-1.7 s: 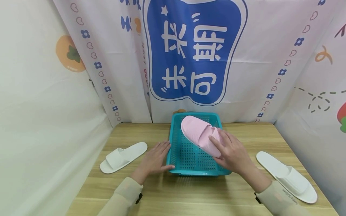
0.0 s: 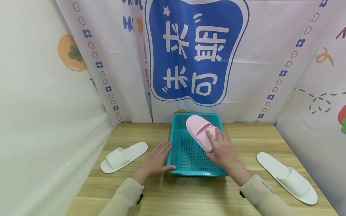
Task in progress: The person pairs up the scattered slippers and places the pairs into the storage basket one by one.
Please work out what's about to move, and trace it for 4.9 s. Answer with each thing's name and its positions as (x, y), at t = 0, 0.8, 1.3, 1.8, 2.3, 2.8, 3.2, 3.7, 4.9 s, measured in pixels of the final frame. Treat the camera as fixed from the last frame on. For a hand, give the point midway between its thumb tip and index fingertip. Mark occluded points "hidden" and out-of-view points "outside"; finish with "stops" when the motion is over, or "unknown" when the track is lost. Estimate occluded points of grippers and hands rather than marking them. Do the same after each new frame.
nested pair of pink slippers: (204, 134) (205, 136) (207, 138) (207, 140) (208, 142) (208, 144) (208, 145) stops

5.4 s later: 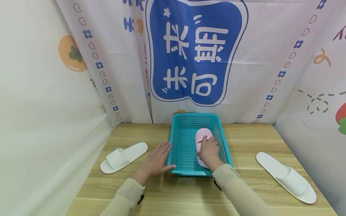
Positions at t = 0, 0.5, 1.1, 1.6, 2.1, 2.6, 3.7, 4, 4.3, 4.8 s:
right hand: (197, 144) (197, 143) (197, 141) (198, 140) (198, 140) (199, 141) (212, 141) (217, 143) (221, 144) (231, 148)

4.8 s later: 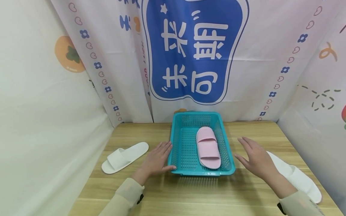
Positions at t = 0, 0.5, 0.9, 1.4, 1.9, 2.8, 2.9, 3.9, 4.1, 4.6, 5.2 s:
left hand: (169, 155) (169, 155) (166, 153) (155, 150) (144, 151) (127, 152) (125, 152) (122, 155) stops
right hand: (232, 147) (247, 151) (256, 156) (266, 161) (274, 167) (282, 175) (283, 176) stops

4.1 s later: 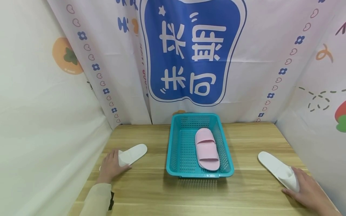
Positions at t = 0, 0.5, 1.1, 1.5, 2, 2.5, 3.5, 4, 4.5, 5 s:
white slipper: (123, 158) (123, 158) (123, 159) (123, 158) (123, 158) (123, 156) (123, 152) (124, 149) (125, 146) (128, 144)
white slipper: (287, 176) (287, 175) (287, 175) (287, 176) (286, 175) (285, 169) (285, 162) (285, 160) (284, 157) (282, 155)
left hand: (120, 157) (120, 158) (120, 158) (119, 158) (119, 158) (119, 156) (119, 153) (119, 150) (121, 147) (123, 145)
right hand: (282, 178) (283, 176) (284, 177) (284, 177) (283, 177) (283, 173) (283, 165) (283, 163) (281, 160) (280, 158)

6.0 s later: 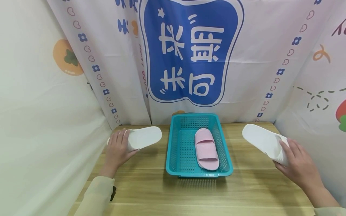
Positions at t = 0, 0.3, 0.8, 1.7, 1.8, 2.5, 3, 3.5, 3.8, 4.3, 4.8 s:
white slipper: (134, 139) (138, 138) (145, 137) (154, 137) (155, 137) (164, 138) (169, 139) (173, 139) (174, 139) (177, 140) (179, 141)
white slipper: (272, 145) (270, 143) (266, 142) (257, 140) (255, 141) (247, 140) (242, 142) (237, 142) (235, 142) (230, 141) (227, 142)
left hand: (129, 141) (132, 140) (139, 139) (147, 139) (149, 139) (158, 140) (163, 141) (167, 141) unknown
right hand: (273, 152) (271, 150) (267, 149) (259, 147) (257, 146) (250, 147) (244, 147) (239, 147) (236, 147) (232, 148) (229, 149)

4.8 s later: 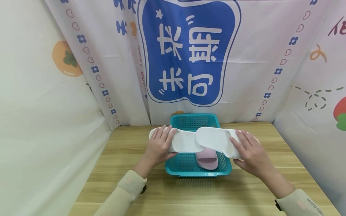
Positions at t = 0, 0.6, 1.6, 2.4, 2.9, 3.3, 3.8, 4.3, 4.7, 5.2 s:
white slipper: (177, 140) (179, 141) (180, 141) (179, 142) (179, 142) (180, 142) (182, 142) stops
white slipper: (225, 142) (222, 143) (215, 145) (210, 146) (208, 146) (206, 146) (206, 146) (205, 146) stops
left hand: (172, 142) (174, 142) (178, 142) (180, 143) (181, 143) (182, 144) stops
right hand: (227, 148) (221, 149) (214, 150) (209, 151) (207, 151) (206, 151) (205, 151) (203, 152) stops

